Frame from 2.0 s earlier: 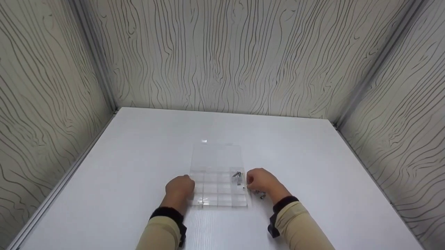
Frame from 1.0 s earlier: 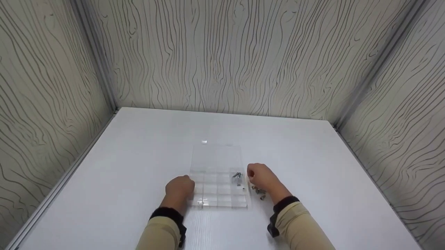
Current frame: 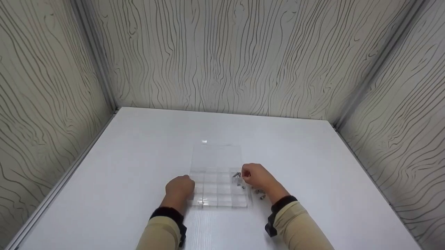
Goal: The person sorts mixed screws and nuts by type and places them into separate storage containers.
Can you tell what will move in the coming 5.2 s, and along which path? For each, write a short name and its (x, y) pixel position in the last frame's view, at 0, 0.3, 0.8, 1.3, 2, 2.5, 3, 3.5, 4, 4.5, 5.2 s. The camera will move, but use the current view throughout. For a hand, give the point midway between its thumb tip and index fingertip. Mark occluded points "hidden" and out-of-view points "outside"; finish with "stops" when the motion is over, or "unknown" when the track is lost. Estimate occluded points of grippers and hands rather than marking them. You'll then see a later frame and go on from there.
tiny silver nut: hidden hidden hidden hidden (244, 170) (229, 172) (229, 173) (226, 180) stops
tiny silver nut: hidden hidden hidden hidden hidden hidden hidden hidden hidden (252, 179) (240, 171)
right hand: (249, 184) (252, 183) (258, 190) (259, 193) (250, 177) (236, 178) (235, 178) (251, 178) (261, 192) (262, 191) (246, 178)

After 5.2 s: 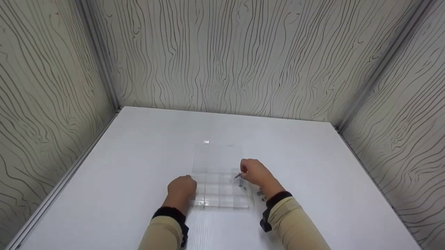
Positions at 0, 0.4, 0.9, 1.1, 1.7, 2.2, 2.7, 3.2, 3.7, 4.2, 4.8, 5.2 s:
tiny silver nut: (242, 172) (232, 173) (232, 174) (228, 180) (228, 180) hidden hidden hidden hidden hidden hidden hidden
small silver screw: hidden hidden hidden hidden hidden hidden (262, 187) (258, 178) (247, 180) (243, 183) hidden hidden
right hand: (248, 179) (238, 180) (239, 181) (242, 180) (261, 186) (269, 192) (269, 193) (262, 185) (253, 185) (249, 189) (260, 193) (265, 198)

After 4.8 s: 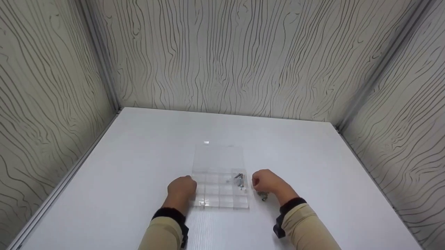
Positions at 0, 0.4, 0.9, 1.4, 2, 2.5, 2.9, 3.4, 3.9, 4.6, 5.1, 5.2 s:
silver hex nut: hidden hidden (259, 188) (251, 177) (233, 173) (228, 176) stops
short silver bolt: (253, 178) (253, 178) (253, 178) (253, 178) (253, 178) (253, 178) (253, 178) (253, 178) (250, 178) (250, 175) (241, 181) (240, 182)
right hand: (260, 193) (265, 199) (264, 195) (256, 182) (238, 179) (239, 179) (250, 177) (256, 183) (255, 187) (255, 185) (247, 189) (247, 190)

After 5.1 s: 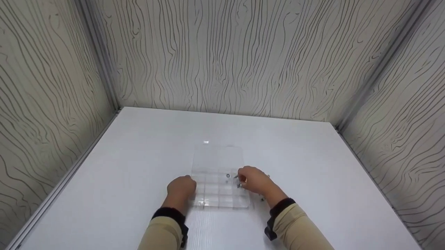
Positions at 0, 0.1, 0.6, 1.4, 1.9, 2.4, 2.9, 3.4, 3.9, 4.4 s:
short silver screw: hidden hidden hidden (254, 177) (255, 178) (254, 177) (246, 179) (244, 180) (240, 185) hidden
right hand: (246, 189) (246, 190) (248, 184) (260, 185) (260, 188) (259, 186) (252, 188) (251, 188) (262, 179) (261, 188)

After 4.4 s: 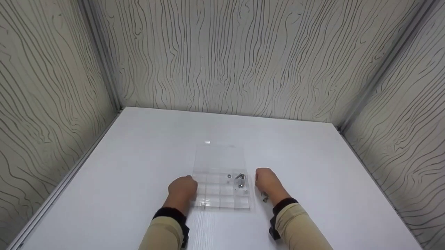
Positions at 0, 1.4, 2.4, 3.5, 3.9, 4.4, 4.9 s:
small silver nut: (257, 181) (233, 173) (229, 182) hidden hidden hidden hidden
right hand: (263, 189) (238, 180) (261, 177) (278, 183) (275, 184) stops

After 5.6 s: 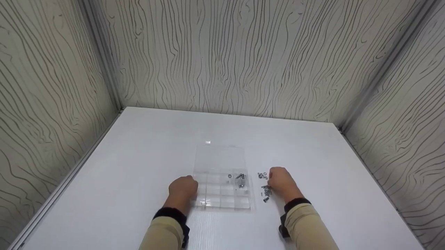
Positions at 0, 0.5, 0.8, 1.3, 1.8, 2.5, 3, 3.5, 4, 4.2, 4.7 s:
small silver nut: (270, 176) (274, 175) (273, 176) (272, 177) (269, 177) (262, 171) (240, 170) (232, 173) (229, 182) stops
right hand: (275, 187) (278, 185) (278, 188) (277, 190) (275, 189) (266, 180) (244, 177) (237, 180) (247, 174) (257, 172) (266, 179)

